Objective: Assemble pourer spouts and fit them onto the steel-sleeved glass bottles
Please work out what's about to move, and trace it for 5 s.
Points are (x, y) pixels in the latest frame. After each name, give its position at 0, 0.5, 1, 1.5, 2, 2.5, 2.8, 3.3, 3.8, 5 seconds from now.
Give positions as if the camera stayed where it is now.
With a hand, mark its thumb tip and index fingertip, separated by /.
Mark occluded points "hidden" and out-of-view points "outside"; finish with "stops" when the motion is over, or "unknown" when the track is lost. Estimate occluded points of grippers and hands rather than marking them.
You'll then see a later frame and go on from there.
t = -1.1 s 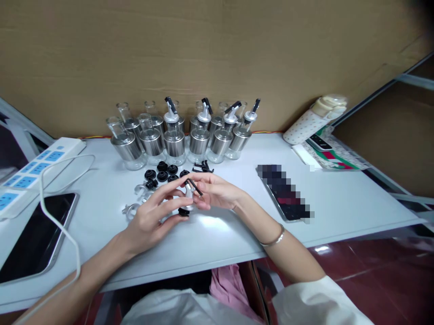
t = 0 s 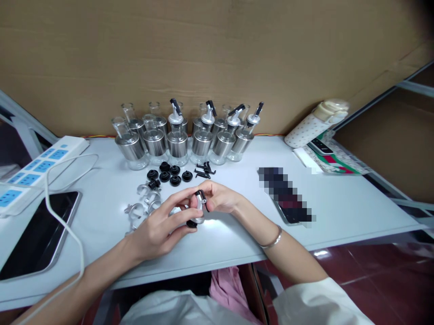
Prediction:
silver pourer spout with black stopper: (197, 213) (194, 209) (194, 205) (193, 205) (194, 209) (193, 208) (194, 206) (194, 207) (193, 207) (195, 214)
black flip lever: (201, 196) (199, 192) (200, 188) (201, 198) (198, 195) (199, 190) (197, 190) (200, 197) (197, 189) (193, 215)
left hand: (188, 223)/(200, 214) (187, 217)/(198, 211) (188, 215)/(198, 208) (188, 216)/(200, 212) (188, 220)/(199, 213) (189, 218)/(199, 209) (188, 215)/(199, 209) (189, 215)/(199, 212) (188, 216)/(196, 210) (184, 207)/(182, 221)
right hand: (209, 211)/(194, 207) (201, 209)/(191, 204) (201, 198)/(188, 200) (199, 186)/(191, 203) (207, 207)/(186, 207) (197, 208)/(188, 204) (200, 197)/(189, 203) (196, 189)/(190, 203) (196, 203)/(186, 205) (189, 213)/(202, 215)

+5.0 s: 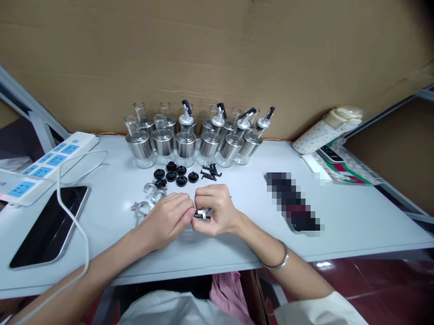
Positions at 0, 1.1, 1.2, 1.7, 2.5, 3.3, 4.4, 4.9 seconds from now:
silver pourer spout with black stopper: (202, 215) (145, 97) (147, 99) (146, 82) (225, 161) (211, 180) (208, 194) (209, 196)
black flip lever: (200, 216) (148, 83) (149, 85) (156, 66) (235, 138) (224, 169) (214, 186) (213, 189)
steel-sleeved glass bottle: (163, 143) (157, 143) (158, 144) (156, 136) (204, 191) (200, 201) (198, 205) (200, 208)
left hand: (192, 207)/(188, 221) (185, 203)/(187, 209) (185, 204)/(188, 210) (185, 201)/(187, 202) (206, 223)/(197, 184) (207, 220)/(196, 186) (205, 220)/(199, 189) (208, 226)/(200, 195)
right hand: (196, 214)/(208, 217) (127, 100)/(140, 100) (131, 95)/(144, 96) (127, 78)/(138, 70) (245, 173)/(209, 162) (220, 191)/(199, 173) (210, 203)/(192, 191) (208, 208)/(194, 191)

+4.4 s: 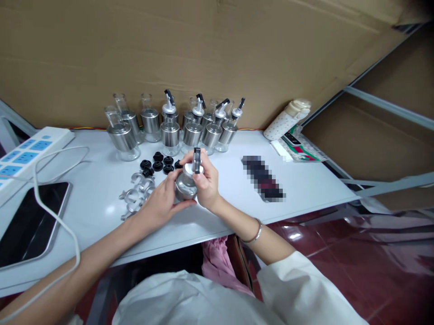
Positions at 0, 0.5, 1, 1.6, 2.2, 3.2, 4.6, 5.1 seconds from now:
silver pourer spout with black stopper: (193, 169) (194, 171) (190, 139) (135, 98) (141, 107) stops
black flip lever: (197, 160) (197, 163) (195, 126) (133, 87) (138, 96) stops
steel-sleeved glass bottle: (186, 185) (187, 187) (186, 165) (141, 129) (147, 134) stops
silver pourer spout: hidden hidden hidden hidden (153, 193) (163, 192) (166, 170) (169, 171)
left hand: (193, 199)/(185, 172) (196, 203)/(187, 177) (187, 196)/(177, 174) (189, 200)/(187, 182) (139, 156)/(143, 146) (153, 168)/(159, 172) (167, 168)/(158, 164) (171, 166)/(163, 169)
right hand: (195, 173)/(180, 170) (194, 178)/(181, 171) (188, 145)/(184, 130) (124, 104)/(129, 97) (146, 140)/(140, 125) (169, 192)/(166, 192) (187, 167)/(188, 171) (206, 170)/(202, 174)

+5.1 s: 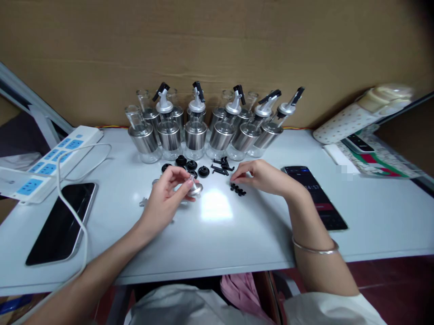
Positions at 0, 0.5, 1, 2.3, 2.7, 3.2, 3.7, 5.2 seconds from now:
silver pourer spout: (195, 189) (198, 193) (202, 195) (200, 199) (198, 199) (208, 171) (211, 167) (194, 182)
small black plug: (233, 184) (228, 180) (208, 183) (203, 191) (202, 190) hidden hidden hidden
black ribbed stopper: (169, 179) (169, 179) (169, 179) (169, 179) (169, 179) (169, 179) (167, 174) (189, 181)
left hand: (196, 180)/(186, 181) (197, 188)/(194, 185) (199, 191)/(198, 188) (202, 197)/(195, 182) (201, 195)/(194, 174) (171, 174)/(172, 165) (175, 175)/(171, 149) (191, 177)/(183, 180)
right hand: (236, 181)/(231, 185) (228, 179)/(227, 185) (212, 176)/(212, 182) (205, 196)/(209, 191) (201, 198)/(203, 192) (216, 166)/(220, 164) (221, 162)/(229, 163) (202, 188)/(202, 194)

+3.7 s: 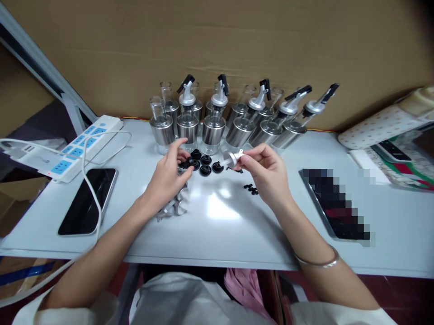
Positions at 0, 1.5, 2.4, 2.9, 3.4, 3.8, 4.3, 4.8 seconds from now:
silver pourer spout: (233, 160) (213, 174) (223, 168) (219, 169) (218, 172) (217, 175) (216, 183) (215, 185)
black ribbed stopper: (184, 165) (207, 172) (218, 172) (215, 172) (216, 177) (216, 180) (215, 188) (215, 189)
left hand: (190, 167)/(189, 141) (209, 169)/(200, 171) (210, 176)/(213, 174) (212, 177)/(207, 174) (212, 183)/(209, 183) (212, 186)/(205, 185) (214, 195)/(204, 186) (211, 197)/(202, 188)
right hand: (241, 156)/(248, 158) (219, 181)/(219, 187) (226, 170)/(224, 167) (223, 173)/(220, 171) (217, 183)/(214, 173) (217, 187)/(214, 176) (220, 196)/(215, 182) (218, 197)/(217, 186)

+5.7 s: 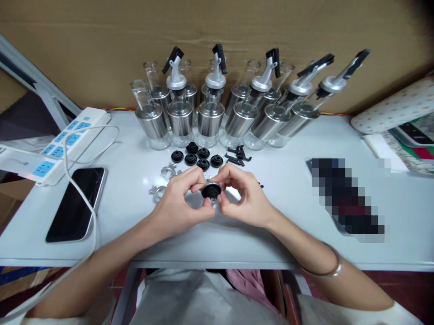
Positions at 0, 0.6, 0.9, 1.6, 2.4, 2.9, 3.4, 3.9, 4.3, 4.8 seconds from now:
silver pourer spout: (212, 186) (219, 171) (216, 175) (219, 180) (221, 183) (222, 184) (216, 176) (216, 179) (215, 174) (216, 182)
black ribbed stopper: (212, 191) (219, 182) (215, 186) (217, 190) (219, 194) (220, 195) (215, 188) (214, 191) (214, 187) (214, 193)
black flip lever: (235, 161) hidden hidden (233, 159) (233, 160) (228, 163) (210, 157) (207, 163) (208, 161) (215, 164)
left hand: (205, 199)/(190, 195) (219, 193)/(221, 172) (218, 193)/(220, 176) (217, 193)/(224, 183) (219, 196)/(228, 184) (221, 198)/(232, 184) (216, 192)/(224, 177) (215, 192)/(222, 179) (216, 193)/(210, 181) (214, 193)/(220, 177)
right hand: (217, 200)/(217, 190) (221, 191)/(232, 179) (221, 189)/(224, 181) (245, 162)/(241, 162) (235, 167)/(243, 169) (231, 172)/(238, 176) (216, 194)/(220, 164) (214, 188)/(217, 175) (215, 183)/(223, 173) (207, 188)/(216, 189)

